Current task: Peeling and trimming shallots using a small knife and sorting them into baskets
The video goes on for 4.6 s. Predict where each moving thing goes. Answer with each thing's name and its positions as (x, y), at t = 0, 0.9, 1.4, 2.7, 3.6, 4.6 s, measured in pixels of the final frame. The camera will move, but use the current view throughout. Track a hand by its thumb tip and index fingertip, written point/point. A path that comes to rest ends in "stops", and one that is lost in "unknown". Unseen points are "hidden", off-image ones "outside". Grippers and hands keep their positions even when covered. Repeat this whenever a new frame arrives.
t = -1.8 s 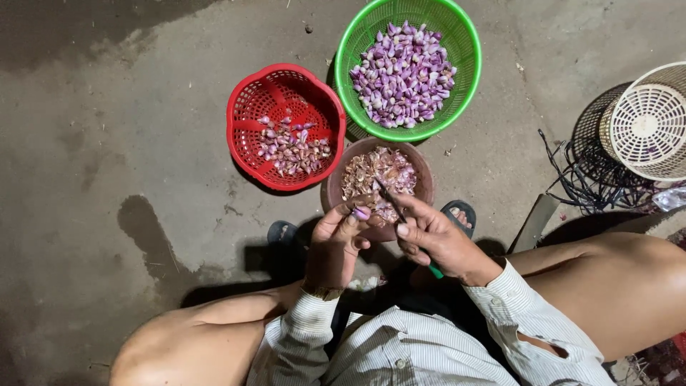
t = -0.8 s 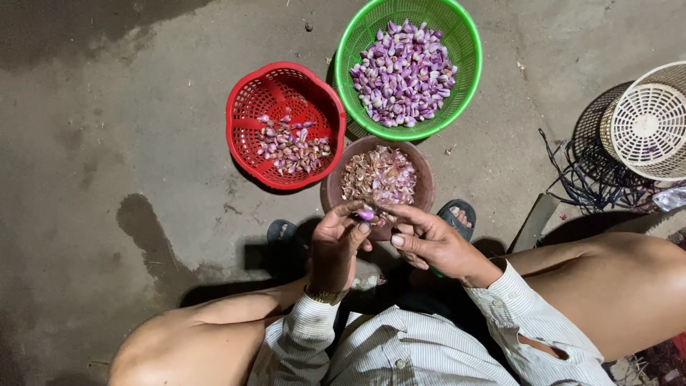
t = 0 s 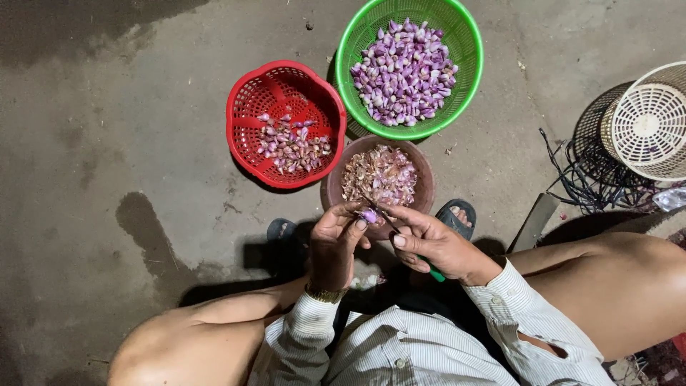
small green-handled knife: (402, 236) (403, 215) (398, 223) (392, 238) (395, 240) (395, 242)
small purple shallot: (369, 216) (375, 152) hidden hidden hidden hidden
left hand: (363, 221)/(358, 205) (372, 156)/(368, 141) (305, 136)/(307, 129) (359, 215)/(355, 205) (373, 227)/(362, 218) (370, 226)/(356, 219)
right hand: (398, 238)/(383, 204) (397, 200)/(386, 195) (380, 232)/(392, 193) (393, 246)/(375, 213) (392, 245)/(375, 210) (394, 248)/(376, 217)

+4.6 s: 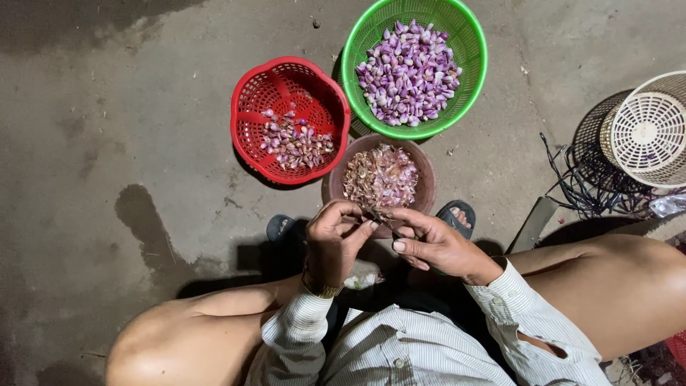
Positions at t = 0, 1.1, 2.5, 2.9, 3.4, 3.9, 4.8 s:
small green-handled knife: (400, 238) (409, 227) (404, 239) (408, 241) (403, 240) (409, 237) (401, 244)
left hand: (374, 221)/(361, 213) (357, 212)/(356, 199) (373, 221)/(365, 207) (377, 223)/(370, 209) (375, 221)/(368, 210) (369, 218)/(365, 208) (374, 225)/(359, 206)
right hand: (398, 244)/(381, 212) (405, 230)/(399, 199) (402, 247)/(384, 214) (403, 250)/(388, 206) (402, 248)/(386, 207) (406, 243)/(393, 203) (402, 253)/(386, 209)

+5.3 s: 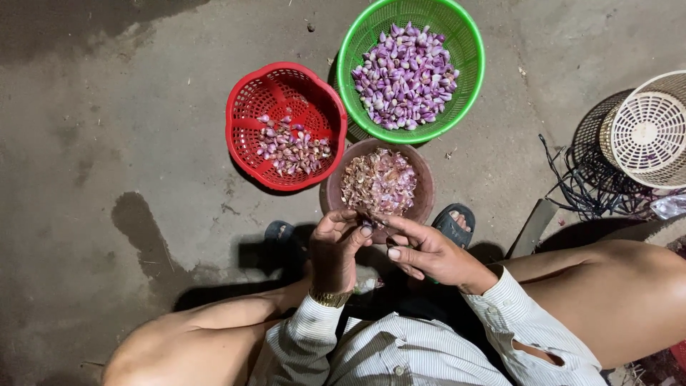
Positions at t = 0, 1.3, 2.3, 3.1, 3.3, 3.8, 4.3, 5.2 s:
small green-handled knife: (397, 246) (398, 229) (398, 235) (393, 246) (393, 246) (403, 246) (406, 230) (392, 243)
small purple shallot: hidden hidden (364, 210) (363, 229) (365, 228) (372, 224) stops
left hand: (371, 227)/(355, 213) (319, 139)/(320, 143) (365, 212)/(357, 196) (366, 231)/(356, 220) (370, 231)/(356, 221) (376, 229)/(367, 219) (368, 223)/(364, 214) (368, 238)/(362, 219)
right hand: (396, 252)/(379, 215) (382, 231)/(377, 200) (395, 230)/(380, 202) (395, 256)/(376, 220) (395, 253)/(375, 221) (395, 242)/(388, 222) (399, 229)/(392, 205) (394, 253)/(376, 219)

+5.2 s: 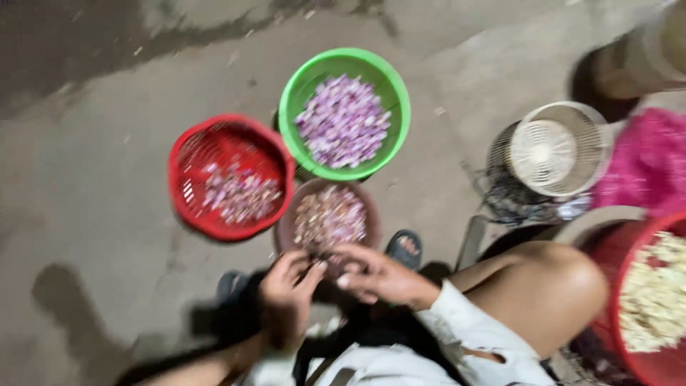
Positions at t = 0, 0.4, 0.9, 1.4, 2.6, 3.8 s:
small green-handled knife: (343, 273) (348, 275) (352, 272) (353, 280) (369, 273) (362, 276)
left hand: (320, 272)/(312, 254) (322, 272)/(313, 266) (307, 267)/(302, 256) (302, 268)/(300, 256) (329, 262)/(326, 247) (336, 264)/(324, 255)
right hand: (345, 283)/(326, 252) (343, 281)/(328, 260) (342, 271)/(324, 248) (345, 282)/(323, 256) (365, 276)/(348, 245) (363, 285)/(342, 253)

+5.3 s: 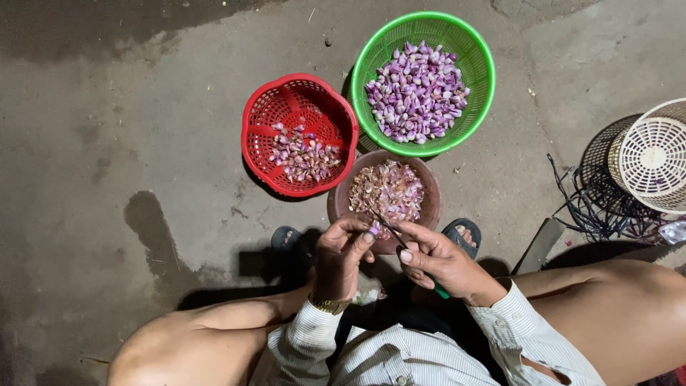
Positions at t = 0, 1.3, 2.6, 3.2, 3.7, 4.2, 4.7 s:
small green-handled knife: (408, 251) (408, 246) (404, 250) (400, 248) (403, 248) (415, 236) (406, 252)
small purple shallot: hidden hidden (371, 223) (376, 232) (379, 234) (366, 223) (375, 229)
left hand: (370, 234)/(367, 225) (317, 150)/(320, 143) (370, 230)/(365, 217) (382, 239)/(369, 230) (387, 239)/(375, 229) (358, 225)/(361, 215) (375, 233)/(365, 225)
right hand: (405, 252)/(392, 219) (396, 245)/(386, 209) (403, 255)/(387, 221) (402, 256)/(385, 223) (400, 252)/(386, 228) (411, 237)/(402, 209) (404, 257)/(389, 224)

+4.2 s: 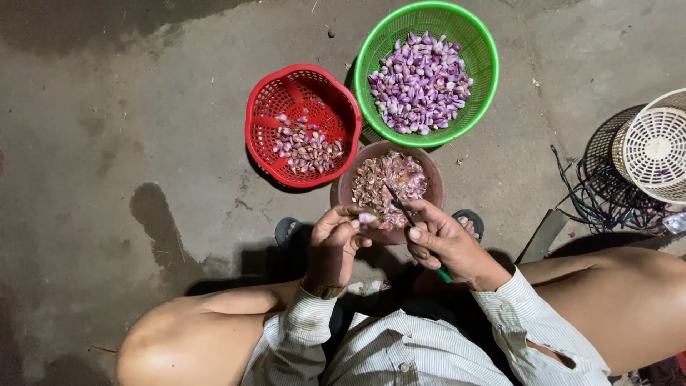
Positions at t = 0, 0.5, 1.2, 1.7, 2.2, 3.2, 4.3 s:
small green-handled knife: (416, 231) (407, 247) (402, 245) (412, 241) (409, 245) (412, 247) (413, 241)
small purple shallot: (367, 218) (375, 224) (378, 229) (385, 232) (375, 223) stops
left hand: (358, 220)/(362, 210) (375, 228)/(366, 220) (382, 236)/(369, 228) (383, 234)/(381, 226) (377, 230)/(370, 215) stops
right hand: (412, 232)/(403, 204) (405, 252)/(389, 219) (400, 254)/(386, 225) (402, 236)/(396, 217) (406, 248)/(392, 216) (409, 252)/(394, 216) (409, 247)/(398, 214)

